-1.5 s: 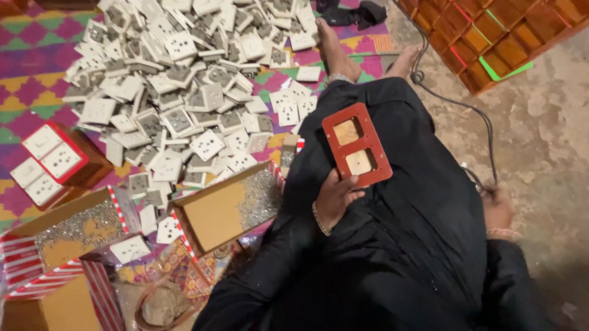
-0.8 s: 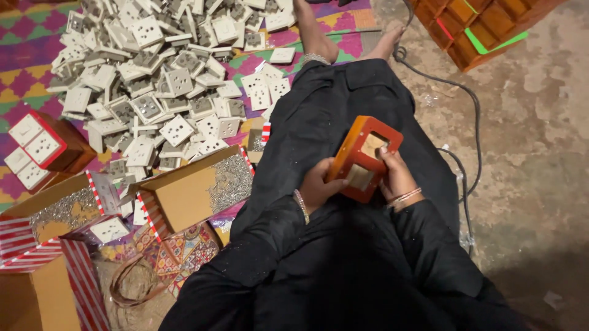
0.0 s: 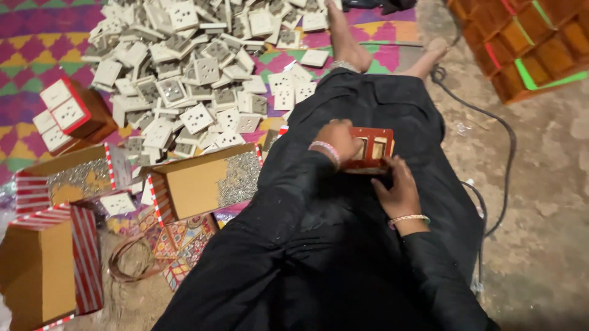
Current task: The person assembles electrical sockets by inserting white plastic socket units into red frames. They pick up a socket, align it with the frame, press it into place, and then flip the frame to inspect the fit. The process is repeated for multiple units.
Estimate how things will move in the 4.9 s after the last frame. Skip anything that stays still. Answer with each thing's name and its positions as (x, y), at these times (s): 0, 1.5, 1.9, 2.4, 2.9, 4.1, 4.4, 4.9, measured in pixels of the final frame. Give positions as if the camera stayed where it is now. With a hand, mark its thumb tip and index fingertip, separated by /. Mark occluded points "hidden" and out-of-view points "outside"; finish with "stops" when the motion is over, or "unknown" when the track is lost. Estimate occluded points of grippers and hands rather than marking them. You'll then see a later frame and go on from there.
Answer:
red faceplate frame with two openings: (368, 148) (350, 178) (352, 175) (355, 177) (353, 192) (336, 224) (339, 213) (339, 208)
white five-pin socket: hidden (244, 119) (251, 122) (266, 125) (306, 181) (325, 227) (329, 214) (329, 205)
left hand: (355, 140)/(346, 131) (347, 178)/(354, 147) (247, 124)/(244, 116) (249, 127)/(250, 122) (284, 173)/(290, 162) (313, 215)/(318, 201) (260, 163)/(256, 159) (246, 179)/(249, 176)
right hand: (373, 181)/(387, 156) (344, 202)/(365, 155) (351, 196)/(370, 152) (352, 200)/(371, 156) (351, 215)/(368, 172) (336, 245)/(333, 214) (341, 236)/(339, 204) (340, 230)/(341, 197)

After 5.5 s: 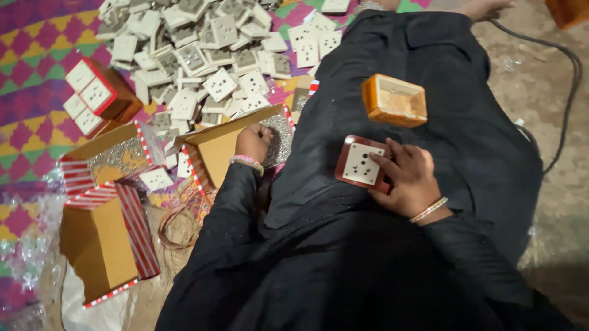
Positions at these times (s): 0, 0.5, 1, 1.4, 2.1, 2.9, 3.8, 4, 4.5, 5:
red faceplate frame with two openings: (372, 165) (376, 171) (374, 173) (376, 173) (378, 169) (376, 165) (383, 167) stops
white five-pin socket: (363, 164) (369, 169) (367, 169) (369, 170) (371, 164) (370, 161) (380, 163) stops
left hand: (268, 130)/(267, 133) (350, 152)/(350, 149) (352, 153)/(351, 154) (361, 172)/(359, 149) (278, 144)/(275, 140) (304, 138)/(306, 134) (352, 172)/(352, 168) (355, 172)/(351, 170) (356, 172)/(355, 171) (359, 181)/(359, 173)
right hand: (373, 189)/(373, 155) (374, 192)/(373, 159) (378, 194)/(375, 162) (377, 195)/(378, 162) (379, 194)/(384, 158) (377, 190)/(382, 156) (377, 190)/(383, 157) (379, 193)/(386, 157) stops

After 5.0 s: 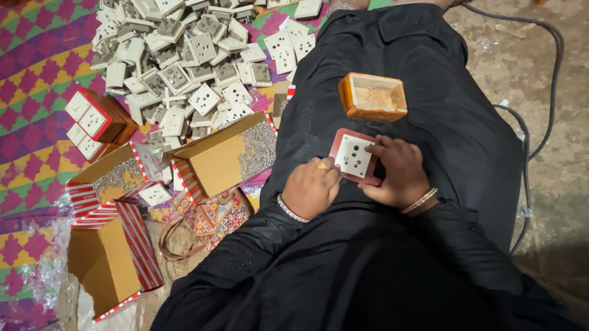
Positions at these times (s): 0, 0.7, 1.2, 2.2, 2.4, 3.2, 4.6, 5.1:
red faceplate frame with two openings: (364, 159) (364, 160) (366, 161) (375, 160) (376, 161) (370, 151) (366, 151) (366, 149)
white five-pin socket: (354, 155) (356, 157) (357, 158) (365, 157) (366, 158) (359, 147) (355, 145) (356, 143)
left hand: (338, 176)/(338, 168) (276, 156)/(275, 150) (269, 146)/(268, 143) (363, 144)/(361, 141) (363, 147)/(362, 141) (269, 129)/(264, 129) (357, 163)/(353, 160) (357, 176)/(359, 167)
right hand: (364, 185)/(369, 148) (368, 188)/(371, 155) (367, 187)/(373, 159) (366, 183)/(374, 170) (366, 183)/(375, 169) (369, 178)/(377, 154) (363, 176)/(372, 144) (364, 174)/(374, 142)

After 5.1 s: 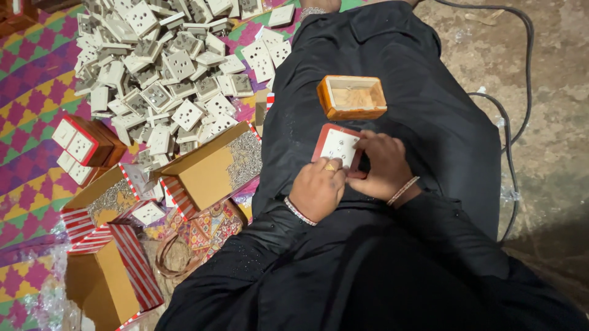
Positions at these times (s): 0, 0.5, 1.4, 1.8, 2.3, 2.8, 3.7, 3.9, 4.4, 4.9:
red faceplate frame with two openings: (348, 154) (351, 156) (348, 155) (347, 159) (347, 155) (350, 149) (352, 145) (357, 143) (371, 168) (375, 169)
white five-pin socket: (338, 149) (341, 152) (339, 151) (339, 153) (343, 150) (346, 145) (348, 139) (352, 136) (359, 152) (361, 154)
left hand: (342, 182)/(343, 172) (387, 236)/(395, 221) (313, 156)/(318, 147) (316, 155)/(323, 147) (274, 112)/(277, 108) (285, 112)/(282, 109) (264, 108)/(264, 107) (266, 110)/(263, 111) (348, 141)/(347, 140) (350, 138)/(350, 137)
right hand: (350, 178)/(356, 145) (352, 177)/(359, 146) (346, 182)/(355, 143) (339, 189)/(326, 158) (344, 181)/(331, 153) (348, 174)/(336, 144) (348, 165)/(344, 132) (355, 155)/(350, 121) (375, 153)/(362, 132) (374, 154)/(359, 133)

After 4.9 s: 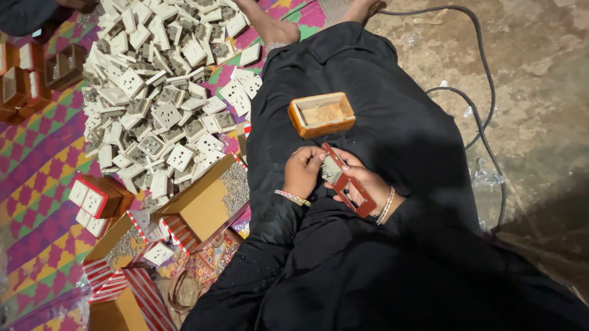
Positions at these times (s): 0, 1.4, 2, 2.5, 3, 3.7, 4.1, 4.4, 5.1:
red faceplate frame with two openings: (348, 180) (347, 180) (346, 179) (347, 185) (344, 178) (339, 173) (343, 175) (342, 173) (339, 168)
white five-pin socket: (332, 168) (335, 167) (334, 167) (336, 169) (332, 167) (331, 164) (331, 163) (330, 161) (326, 155)
left hand: (321, 155)/(322, 154) (328, 157)/(326, 156) (317, 159)/(326, 152) (321, 164)/(326, 156) (241, 138)/(242, 137) (264, 143)/(257, 141) (246, 140)/(248, 140) (246, 143)/(250, 141) (290, 151)/(290, 152)
right hand: (342, 166)/(328, 150) (342, 167)/(329, 150) (339, 167)/(327, 150) (340, 170)/(328, 152) (342, 164)/(333, 147) (342, 166)/(331, 149) (345, 161)/(334, 145) (344, 157)/(333, 143) (353, 154)/(329, 136)

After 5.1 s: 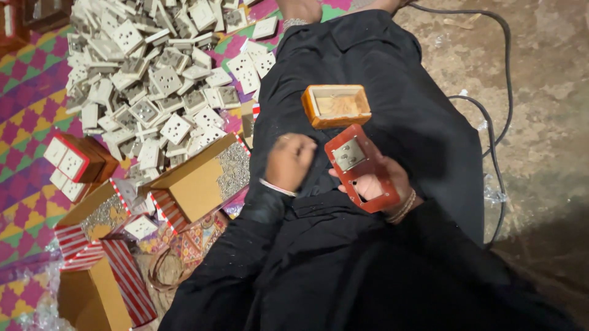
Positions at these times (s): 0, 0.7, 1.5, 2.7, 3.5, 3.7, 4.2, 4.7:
left hand: (309, 144)/(308, 146) (330, 157)/(328, 156) (328, 157)/(328, 153) (326, 159)/(327, 161) (325, 164)/(325, 162) (325, 165)/(327, 161) (324, 166)/(328, 161) (325, 165)/(324, 159)
right hand: (381, 158)/(353, 134) (381, 154)/(345, 149) (380, 155)/(344, 151) (376, 164)/(347, 144) (378, 166)/(347, 148) (377, 165)/(345, 148) stops

